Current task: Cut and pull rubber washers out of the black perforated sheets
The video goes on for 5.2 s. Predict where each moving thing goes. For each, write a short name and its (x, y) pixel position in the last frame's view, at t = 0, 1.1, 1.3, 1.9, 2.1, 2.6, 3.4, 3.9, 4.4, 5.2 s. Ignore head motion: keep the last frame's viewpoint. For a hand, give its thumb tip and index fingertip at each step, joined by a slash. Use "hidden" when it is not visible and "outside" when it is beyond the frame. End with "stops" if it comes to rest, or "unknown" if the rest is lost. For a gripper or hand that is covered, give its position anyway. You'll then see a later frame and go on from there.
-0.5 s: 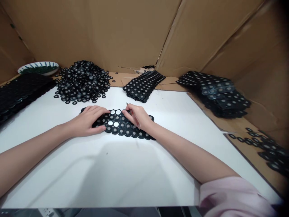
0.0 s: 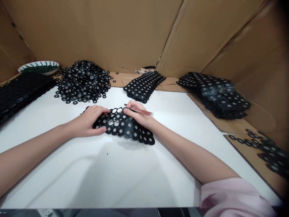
black perforated rubber sheet: (118, 125) (117, 127) (117, 125) (113, 123) (113, 123) (111, 120) (112, 122) (111, 122) (110, 126) (108, 128)
pink craft knife: (139, 110) (133, 118) (132, 120) (131, 118) (130, 119) (129, 118) (131, 115) (128, 114) (131, 108) (124, 111)
left hand: (105, 127)/(110, 114) (107, 127)/(104, 117) (107, 127)/(104, 116) (104, 130)/(104, 128) (104, 131)/(100, 128) (102, 126)/(106, 125) unknown
right hand: (124, 109)/(128, 111) (120, 114)/(126, 114) (121, 114)/(126, 114) (120, 116)/(118, 124) (120, 119)/(118, 124) (114, 117)/(115, 123) (123, 117)/(127, 115) (120, 118)/(124, 116) (122, 109)/(127, 110) (117, 112)/(121, 111)

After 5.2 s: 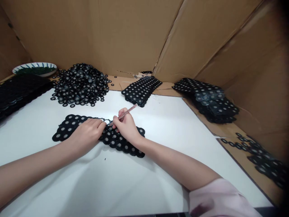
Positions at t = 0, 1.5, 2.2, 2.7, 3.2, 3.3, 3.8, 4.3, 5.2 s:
pink craft knife: (122, 115) (120, 115) (131, 115) (125, 124) (121, 123) (123, 121) (125, 119) (125, 120) (123, 121)
left hand: (98, 129)/(103, 129) (102, 125)/(101, 128) (101, 140)/(105, 129) (102, 139)/(101, 136) (105, 135)/(100, 137) (105, 136)/(100, 136) (104, 135)/(103, 134) (101, 131)/(104, 132) (102, 133)/(101, 135)
right hand: (115, 116)/(119, 116) (113, 118)/(117, 118) (123, 114)/(130, 115) (116, 124)/(121, 123) (113, 128)/(117, 126) (114, 126)/(118, 124) (115, 121)/(121, 121) (115, 121)/(120, 121) (115, 125)/(119, 125)

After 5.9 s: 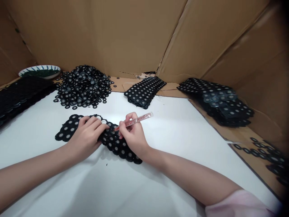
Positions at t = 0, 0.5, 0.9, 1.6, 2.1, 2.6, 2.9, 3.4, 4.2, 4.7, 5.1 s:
black perforated rubber sheet: (105, 136) (104, 137) (104, 139) (104, 140) (104, 137) (103, 138) (103, 137) (103, 136) (104, 136) (100, 139) (95, 142)
pink craft knife: (132, 122) (129, 121) (129, 121) (127, 119) (122, 119) (126, 118) (126, 118) (125, 118) (123, 121) (123, 124) (122, 126)
left hand: (98, 134)/(108, 130) (98, 132)/(106, 131) (101, 133)/(108, 134) (101, 133)/(105, 136) (97, 135)/(106, 132) (99, 132)/(105, 131) (99, 132)/(103, 133) (99, 131)/(101, 134) (101, 128)/(100, 132) (90, 136)/(101, 130) (58, 141)/(77, 127)
right hand: (120, 122)/(126, 123) (118, 120)/(126, 120) (120, 120)/(127, 120) (117, 124)/(122, 122) (112, 126)/(117, 124) (117, 119)/(122, 118) (117, 120)/(123, 118) (118, 120)/(122, 118) (113, 123)/(118, 122) (111, 123)/(115, 125) (112, 124)/(114, 128)

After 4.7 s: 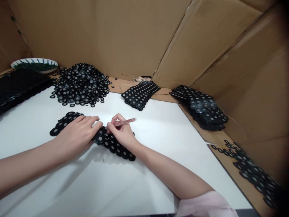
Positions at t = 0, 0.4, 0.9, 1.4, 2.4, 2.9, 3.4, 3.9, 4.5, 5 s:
black perforated rubber sheet: (98, 136) (93, 138) (92, 144) (91, 143) (90, 142) (90, 140) (92, 138) (92, 137) (91, 141) (90, 139)
pink craft knife: (120, 124) (119, 125) (118, 126) (129, 126) (129, 133) (124, 131) (134, 123) (135, 123) (128, 131) (141, 116)
left hand: (88, 133)/(99, 127) (57, 136)/(77, 124) (106, 119)/(107, 123) (109, 122)/(108, 128) (106, 120)/(105, 127) (104, 118)/(105, 123) (102, 119)/(105, 125) (105, 118)/(105, 125) (110, 129)/(106, 132) (108, 130)/(108, 128)
right hand: (109, 122)/(112, 124) (111, 123)/(112, 126) (110, 123)/(110, 127) (119, 124)/(122, 125) (117, 127)/(118, 134) (114, 123)/(116, 129) (123, 126)/(128, 132) (125, 127)/(128, 133) (117, 127)/(123, 133) (129, 115)/(130, 123)

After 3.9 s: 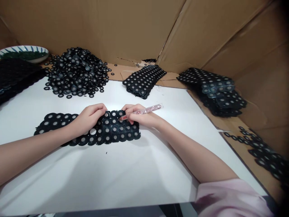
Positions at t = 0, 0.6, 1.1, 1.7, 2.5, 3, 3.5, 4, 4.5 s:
black perforated rubber sheet: (93, 130) (92, 134) (91, 132) (87, 130) (90, 131) (92, 130) (91, 135) (90, 136) (91, 133)
pink craft knife: (140, 112) (132, 122) (147, 104) (133, 126) (131, 125) (124, 128) (133, 127) (134, 124) (131, 134)
left hand: (106, 109)/(106, 116) (112, 120)/(108, 124) (109, 121)/(110, 120) (106, 122)/(110, 119) (107, 120)/(107, 107) (105, 123)/(107, 110) (108, 130)/(103, 117) (103, 132)/(108, 125) (106, 131)/(104, 122)
right hand: (128, 117)/(133, 124) (120, 118)/(127, 124) (133, 104)/(134, 113) (119, 122)/(122, 132) (115, 119)/(122, 129) (112, 121)/(120, 129) (117, 128)/(126, 134) (119, 129)/(126, 135) (114, 131)/(120, 138)

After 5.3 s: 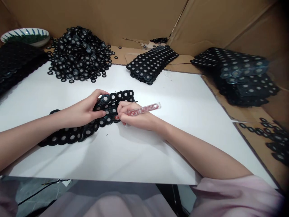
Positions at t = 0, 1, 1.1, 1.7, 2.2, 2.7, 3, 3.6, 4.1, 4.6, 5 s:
black perforated rubber sheet: (90, 124) (90, 122) (90, 121) (93, 107) (92, 109) (93, 112) (94, 110) (96, 110) (96, 111) (99, 110) (100, 112)
pink craft knife: (138, 111) (128, 122) (134, 117) (143, 108) (126, 117) (125, 110) (232, 76) (287, 130) outside (149, 104) (148, 104)
black rubber washer: hidden hidden hidden hidden (113, 101) (122, 101) (218, 75) (270, 125) hidden hidden hidden
left hand: (107, 111)/(110, 96) (106, 117)/(106, 107) (104, 115)/(102, 103) (112, 94)/(111, 96) (110, 98)/(111, 92) (110, 103)/(117, 90) (106, 101)/(114, 89) (112, 102)/(119, 92) (114, 101)/(120, 96) (116, 100)/(123, 97) (119, 98)/(121, 98)
right hand: (122, 116)/(127, 123) (113, 118)/(121, 123) (116, 115)/(123, 120) (125, 101)/(127, 109) (126, 104)/(117, 98) (127, 92)/(125, 99) (224, 71)/(227, 70) (264, 130)/(280, 133) outside/(206, 93) (129, 97)/(135, 100) (133, 95)/(128, 102)

